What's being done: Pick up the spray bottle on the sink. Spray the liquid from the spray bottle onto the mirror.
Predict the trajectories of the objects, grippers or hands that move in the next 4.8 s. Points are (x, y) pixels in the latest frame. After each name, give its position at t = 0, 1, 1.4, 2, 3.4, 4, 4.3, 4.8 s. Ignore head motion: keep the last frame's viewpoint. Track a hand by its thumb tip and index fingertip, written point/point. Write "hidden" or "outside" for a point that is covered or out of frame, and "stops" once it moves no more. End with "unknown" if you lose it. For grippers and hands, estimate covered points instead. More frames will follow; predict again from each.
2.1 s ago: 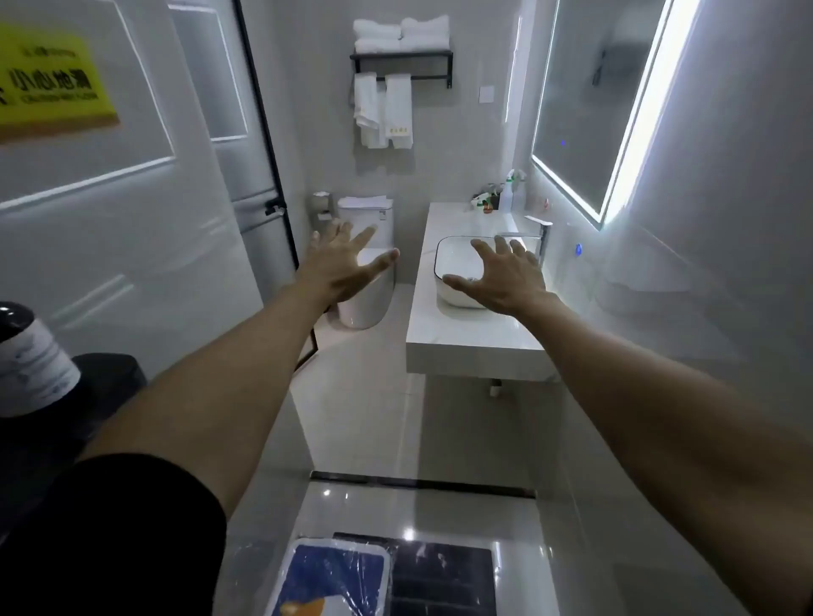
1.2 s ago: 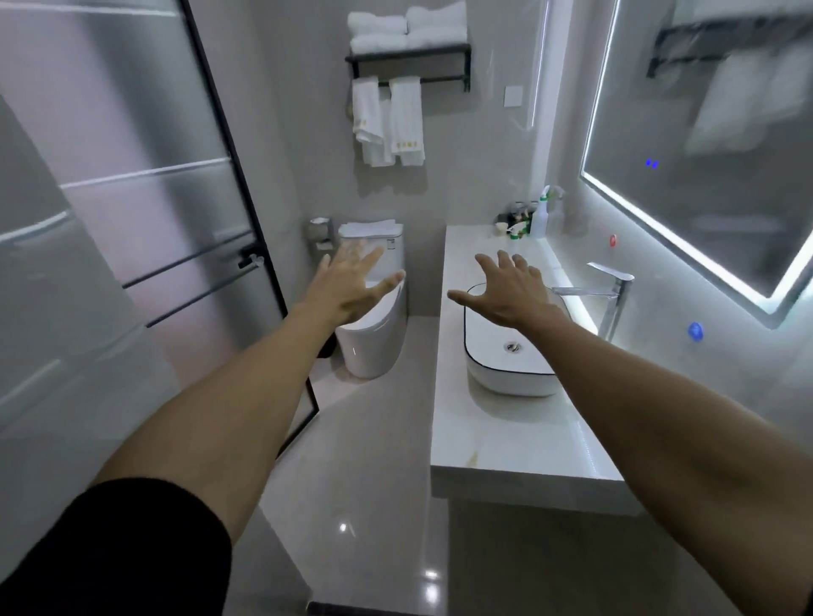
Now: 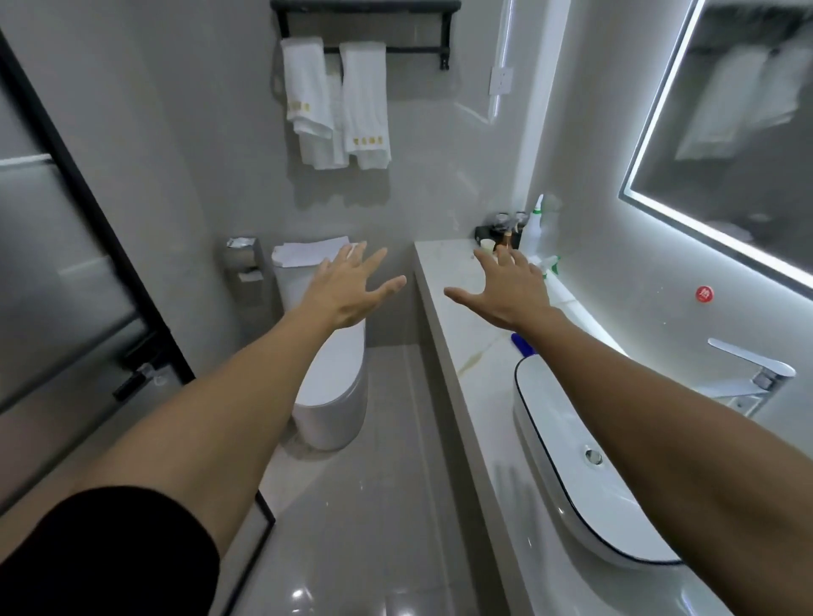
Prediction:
white spray bottle with green trigger nozzle: (550, 277) (550, 277) (550, 277) (550, 277) (550, 277) (535, 296) (538, 297) (562, 257)
left hand: (398, 278)/(382, 245) (438, 184)/(436, 166) (483, 170)/(486, 169) (585, 187)/(600, 175) (528, 265)/(535, 263) (527, 311)/(538, 301) (536, 311)/(544, 302) (550, 274)/(561, 262)
right hand: (450, 286)/(481, 252) (459, 202)/(488, 190) (499, 199)/(536, 186) (603, 212)/(654, 205) (528, 269)/(568, 271) (526, 267)/(561, 274) (537, 271)/(559, 277) (566, 228)/(578, 238)

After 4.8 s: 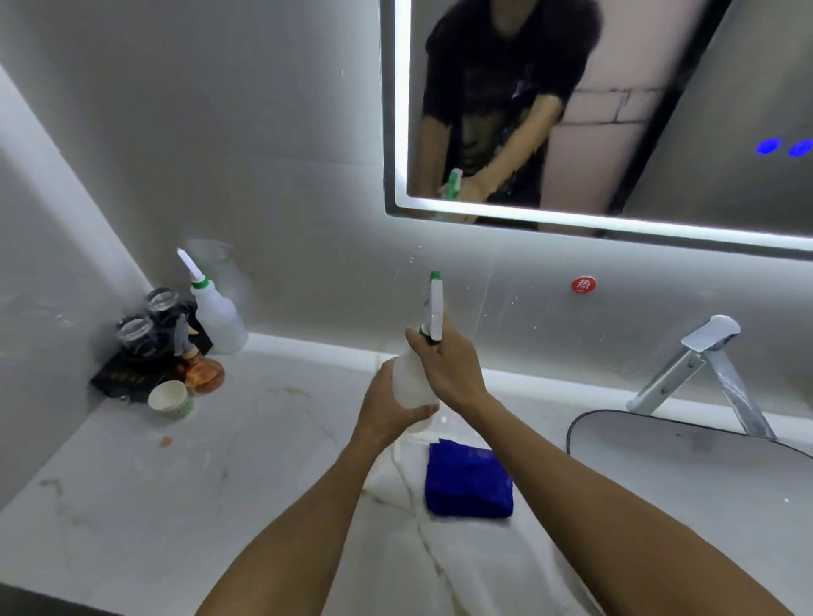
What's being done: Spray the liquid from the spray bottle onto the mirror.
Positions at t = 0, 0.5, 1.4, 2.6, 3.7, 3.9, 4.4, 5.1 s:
white spray bottle with green trigger nozzle: (417, 362) (462, 239) (522, 169) (621, 180) (748, 195) (738, 194) (724, 184) (701, 216)
left hand: (443, 407)/(409, 363) (490, 289)/(442, 236) (566, 215)/(495, 149) (667, 238)/(601, 165) (801, 263)/(720, 180) (786, 259)/(712, 180) (778, 251)/(702, 173) (742, 287)/(663, 207)
right hand: (408, 327)/(425, 323) (466, 144)/(499, 104) outside outside outside outside outside outside

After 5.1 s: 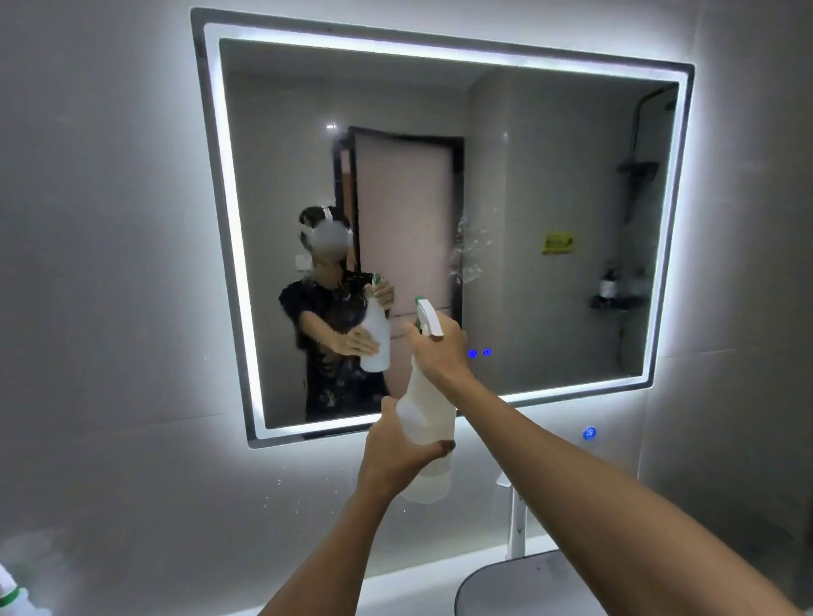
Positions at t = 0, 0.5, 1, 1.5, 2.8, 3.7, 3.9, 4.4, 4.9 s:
white spray bottle with green trigger nozzle: (427, 410) (489, 407) (520, 383) (532, 375) (561, 379) (599, 380) (608, 379) (647, 378) (654, 378)
left hand: (453, 443)/(409, 409) (516, 440)/(471, 401) (545, 412)/(501, 385) (554, 406)/(513, 376) (584, 408)/(541, 378) (622, 408)/(582, 379) (634, 407)/(591, 380) (675, 403)/(630, 368) (685, 403)/(639, 368)
right hand: (409, 324)/(415, 336) (482, 318)/(486, 335) (508, 307)/(517, 319) (527, 304)/(539, 313) (551, 299)/(563, 313) (589, 293)/(587, 314) (600, 293)/(596, 315) (647, 290)/(640, 313) (655, 293)/(646, 315)

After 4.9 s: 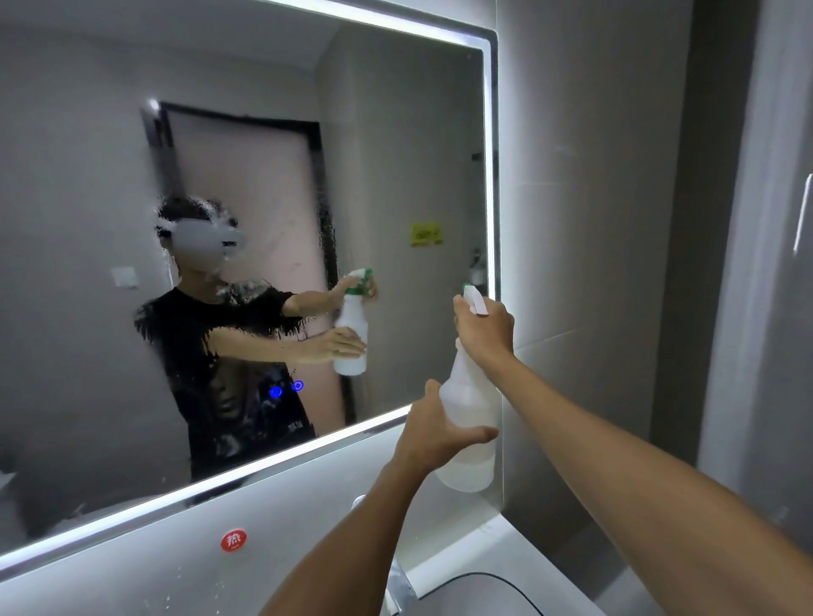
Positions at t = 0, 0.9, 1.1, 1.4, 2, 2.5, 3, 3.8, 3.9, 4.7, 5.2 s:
white spray bottle with green trigger nozzle: (469, 400) (462, 467) (459, 479) (456, 503) (447, 544) (430, 560) (395, 569) (332, 577) (327, 579) outside outside
left hand: (499, 429)/(456, 387) (491, 506)/(445, 461) (486, 520)/(439, 476) (486, 547)/(435, 499) (478, 594)/(425, 533) outside/(415, 556) outside/(377, 548) (367, 615)/(317, 570) outside/(311, 574) outside/(197, 613) outside
right hand: (463, 296)/(458, 322) (453, 354)/(453, 382) (453, 365)/(455, 392) (453, 382)/(449, 407) (442, 415)/(437, 437) (427, 434)/(419, 442) (383, 453)/(383, 476) (318, 454)/(319, 477) (309, 458)/(309, 479) (181, 481)/(189, 509) (80, 535)/(89, 538)

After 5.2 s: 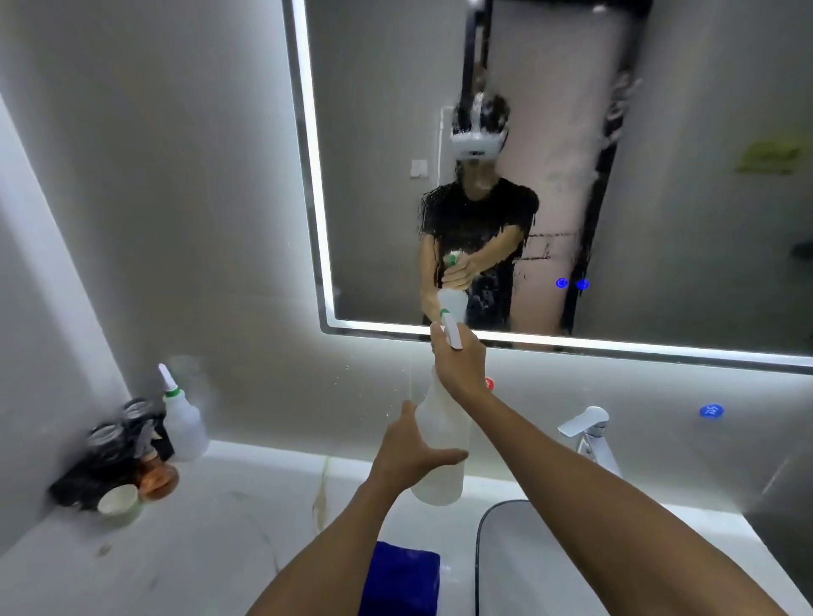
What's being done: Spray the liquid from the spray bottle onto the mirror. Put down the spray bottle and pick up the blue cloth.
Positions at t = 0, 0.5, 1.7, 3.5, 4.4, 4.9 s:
white spray bottle with green trigger nozzle: (442, 419) (416, 424) (377, 442) (296, 507) (309, 499) (309, 499)
left hand: (469, 451)/(429, 407) (444, 451)/(405, 408) (407, 468)/(368, 430) (325, 539)/(294, 516) (386, 557)/(391, 535) (387, 558)/(386, 556)
right hand: (439, 323)/(437, 328) (409, 328)/(408, 346) (370, 355)/(373, 368) (277, 490)/(321, 457) (424, 565)/(433, 544) (424, 570)/(423, 559)

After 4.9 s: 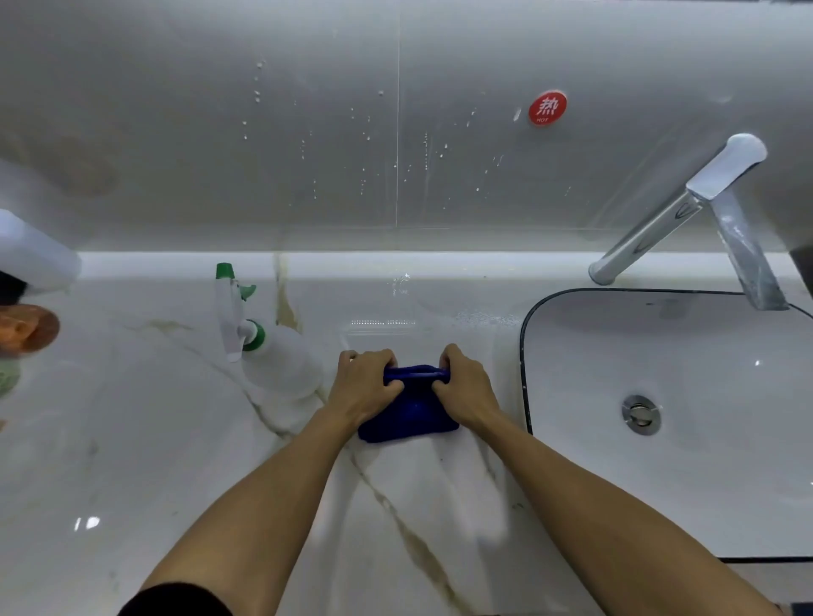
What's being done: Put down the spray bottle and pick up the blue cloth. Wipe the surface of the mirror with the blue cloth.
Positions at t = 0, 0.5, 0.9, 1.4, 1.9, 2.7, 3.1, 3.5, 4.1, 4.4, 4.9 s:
blue cloth: (410, 404) (415, 354) (452, 254) (570, 23) outside hidden hidden hidden hidden hidden outside
left hand: (395, 375)/(392, 371) (390, 329)/(389, 321) (408, 206)/(402, 233) outside outside unknown
right hand: (443, 381)/(442, 372) (462, 324)/(456, 313) (510, 191)/(499, 185) outside outside unknown

